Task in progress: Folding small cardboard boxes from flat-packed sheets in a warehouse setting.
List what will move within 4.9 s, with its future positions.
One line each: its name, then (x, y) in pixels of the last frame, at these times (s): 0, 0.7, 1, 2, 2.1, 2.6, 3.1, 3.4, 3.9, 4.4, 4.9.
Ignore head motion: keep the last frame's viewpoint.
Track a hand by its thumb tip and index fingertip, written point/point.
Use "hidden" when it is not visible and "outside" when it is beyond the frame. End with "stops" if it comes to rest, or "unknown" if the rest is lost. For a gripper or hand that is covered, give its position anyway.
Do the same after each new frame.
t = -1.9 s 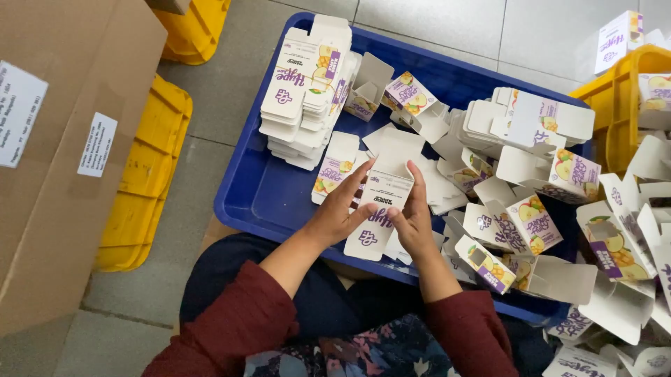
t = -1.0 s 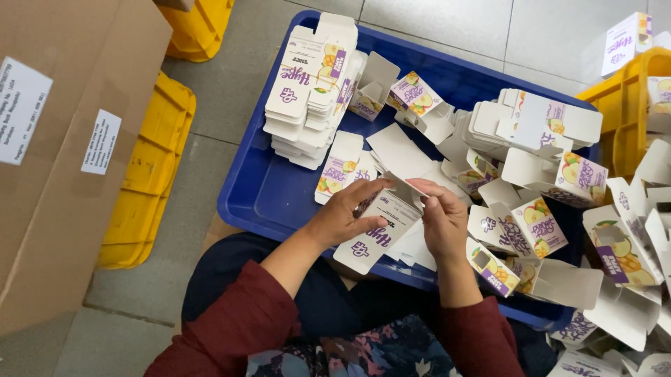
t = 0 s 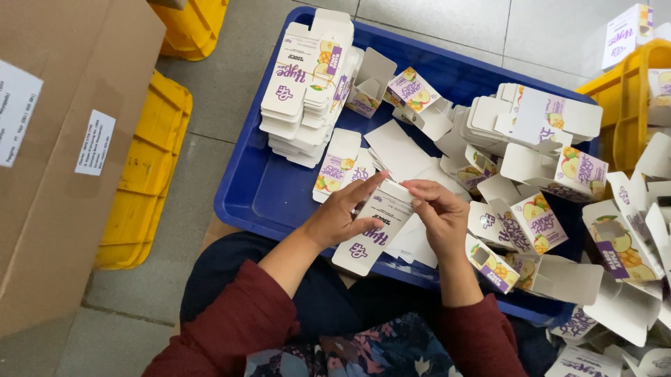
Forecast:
white and purple fruit-print carton: (380, 218) (377, 220) (379, 217) (354, 156) (349, 153) (352, 156) (372, 185) (360, 176) (357, 175) stops
plain white cardboard insert: hidden hidden hidden (367, 225) (367, 225) (368, 228) (387, 225) (384, 229) (378, 229) (379, 229) (386, 232)
left hand: (384, 225)/(386, 172) (384, 220)/(383, 183) (386, 214)/(381, 180) (357, 179)/(340, 156) (356, 175)/(334, 151) (359, 179)/(338, 155) (368, 203)/(363, 185) (360, 190)/(351, 169) (359, 189)/(350, 170) (356, 185)/(345, 171) (359, 188)/(350, 176)
right hand: (412, 200)/(411, 191) (388, 210)/(398, 196) (387, 211)/(400, 187) (412, 194)/(417, 183) (396, 219)/(397, 207) (369, 233)/(382, 219) (399, 208)/(394, 202) (407, 223)/(414, 222) (387, 230)/(412, 229) (392, 237)/(401, 238) (411, 236)/(410, 231)

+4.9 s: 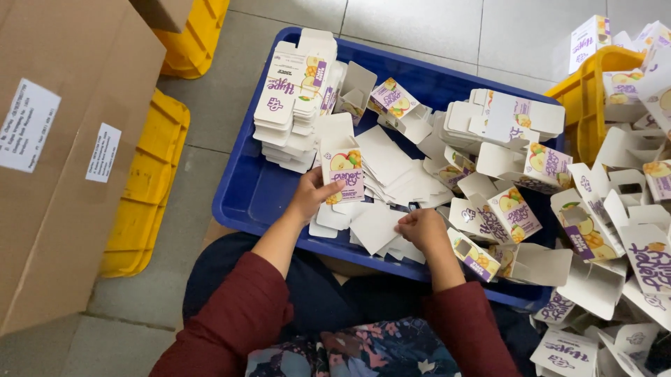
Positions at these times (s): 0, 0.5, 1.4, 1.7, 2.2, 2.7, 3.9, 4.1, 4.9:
white and purple fruit-print carton: (343, 172) (351, 188) (360, 203) (356, 205) (350, 201) (358, 205) (354, 180) (355, 182) (350, 179)
plain white cardboard insert: (377, 226) (390, 203) (389, 216) (388, 217) (388, 202) (397, 206) (411, 189) (401, 191) (387, 198)
left hand: (349, 183)/(341, 174) (343, 201)/(349, 184) (351, 217)/(358, 201) (346, 218)/(359, 198) (332, 214)/(349, 191) (345, 222)/(359, 196) (357, 202)/(349, 172) (357, 205)/(349, 174) (340, 188)/(340, 169)
right hand: (401, 230)/(401, 226) (402, 210)/(409, 187) (381, 213)/(380, 215) (389, 202)/(389, 207) (380, 208)/(400, 177) (396, 201)/(395, 202) (422, 192)/(419, 185) (412, 195)/(408, 190) (391, 204)/(397, 188)

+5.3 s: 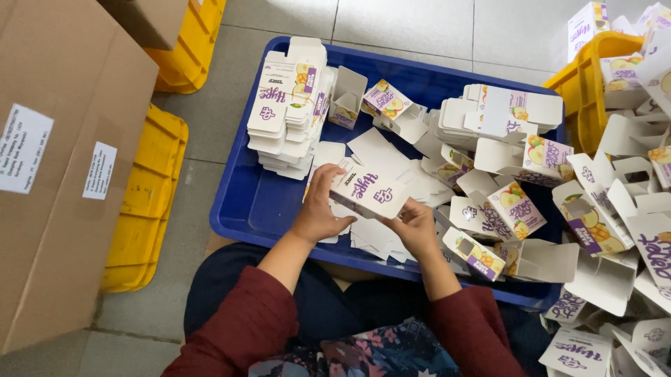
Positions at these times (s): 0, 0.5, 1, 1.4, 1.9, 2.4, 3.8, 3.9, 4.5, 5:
white and purple fruit-print carton: (362, 191) (363, 206) (359, 197) (361, 197) (363, 199) (361, 196) (360, 140) (355, 126) (344, 106) (345, 105)
white and purple fruit-print carton: (321, 174) (321, 174) (321, 174) (321, 174) (321, 174) (321, 174) (321, 174) (321, 174) (314, 162) (316, 166)
left hand: (357, 217)/(346, 171) (342, 213)/(349, 182) (346, 200)/(351, 181) (348, 202)/(355, 185) (349, 199)/(359, 185) (346, 198)/(355, 182) (341, 221)/(322, 181) (342, 223)/(322, 188) (340, 226)/(323, 203) (330, 224)/(316, 202)
right hand: (379, 219)/(386, 197) (380, 224)/(382, 203) (390, 226)/(394, 198) (381, 223)/(393, 202) (388, 211)/(408, 206) (387, 206)/(410, 204) (362, 150)/(370, 120) (353, 136)/(359, 109) (343, 117)/(360, 87) (320, 195)/(352, 159)

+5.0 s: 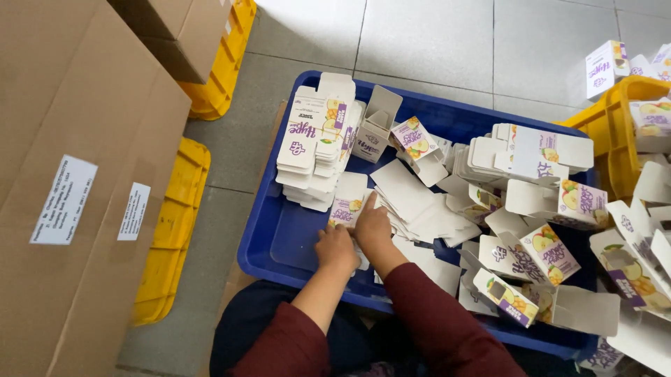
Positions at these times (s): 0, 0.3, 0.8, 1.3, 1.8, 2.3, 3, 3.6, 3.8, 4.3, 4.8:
white and purple fruit-print carton: (349, 208) (361, 217) (402, 242) (414, 255) (407, 257) (412, 261) (385, 230) (376, 245) (368, 235) (380, 245) (397, 248)
left hand: (354, 259)/(340, 235) (354, 247)/(330, 221) (400, 265)/(378, 219) (421, 291)/(386, 230) (416, 290)/(386, 228) (430, 302)/(405, 241) (387, 236)/(358, 221) (392, 271)/(372, 219) (383, 248)/(359, 226) (348, 253)/(391, 227) (430, 286)/(390, 223)
right hand: (345, 230)/(377, 194) (367, 237)/(385, 218) (410, 252)/(412, 262) (434, 264)/(434, 236) (411, 271)/(425, 229) (424, 283)/(424, 238) (395, 292)/(426, 223) (393, 297)/(400, 266) (388, 286)/(410, 247) (395, 280)/(402, 237) (416, 279)/(428, 231)

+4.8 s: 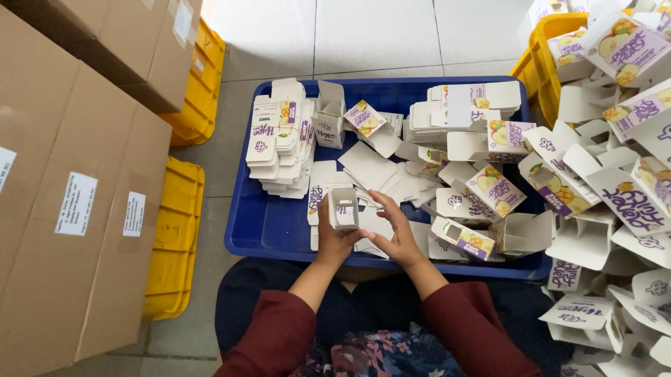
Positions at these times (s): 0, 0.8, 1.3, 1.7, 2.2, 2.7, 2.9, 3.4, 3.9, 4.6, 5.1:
white and purple fruit-print carton: (343, 209) (356, 214) (358, 216) (360, 220) (358, 219) (357, 219) (354, 220) (354, 221) (356, 218) (364, 227) (319, 204)
left hand: (375, 236)/(338, 191) (362, 221)/(331, 193) (367, 231)/(349, 213) (376, 236)/(352, 219) (376, 239)/(340, 200) (377, 239)/(349, 199) (356, 227)/(342, 197) (338, 214)/(341, 198) (341, 213)/(354, 207) (378, 246)/(359, 189) (347, 214)/(316, 195)
right hand: (364, 233)/(369, 190) (354, 239)/(369, 189) (358, 235)/(362, 212) (373, 221)/(390, 185) (364, 225)/(362, 214) (365, 224)/(356, 214) (354, 239)/(348, 219) (360, 233)/(349, 227) (357, 229)/(351, 219) (379, 208)/(377, 211) (362, 253)/(373, 211)

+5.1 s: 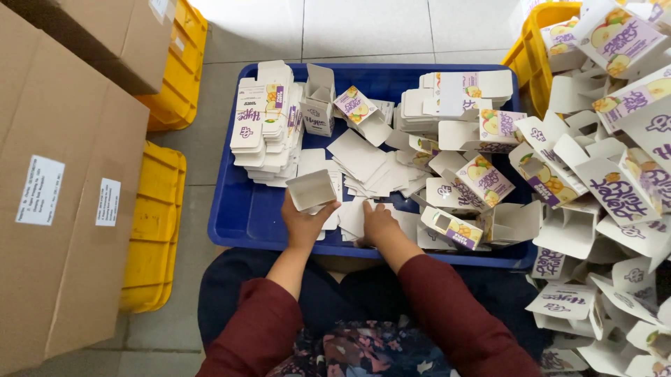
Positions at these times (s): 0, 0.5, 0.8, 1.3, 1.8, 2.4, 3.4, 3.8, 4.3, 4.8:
white and purple fruit-print carton: (313, 194) (321, 195) (321, 199) (331, 208) (334, 217) (331, 212) (330, 207) (332, 211) (335, 217) (336, 221)
plain white cardboard insert: (359, 217) (359, 220) (376, 181) (361, 197) (363, 208) (362, 202) (369, 196) (368, 198) (365, 214) (369, 211)
left hand: (341, 204)/(310, 185) (343, 206)/(315, 187) (344, 213)/(329, 197) (334, 232)/(333, 198) (334, 240)/(338, 205) (330, 233)/(333, 197) (332, 227)/(334, 196) (334, 232)/(339, 196) (335, 237)/(341, 205) (333, 239)/(339, 209)
right hand: (355, 244)/(367, 202) (375, 212)/(371, 202) (388, 195)/(388, 192) (363, 206)/(376, 180) (358, 226)/(367, 200) (352, 218)/(366, 182) (373, 192)/(383, 210) (369, 197)/(371, 204) (355, 229)/(359, 205) (355, 222)/(363, 210)

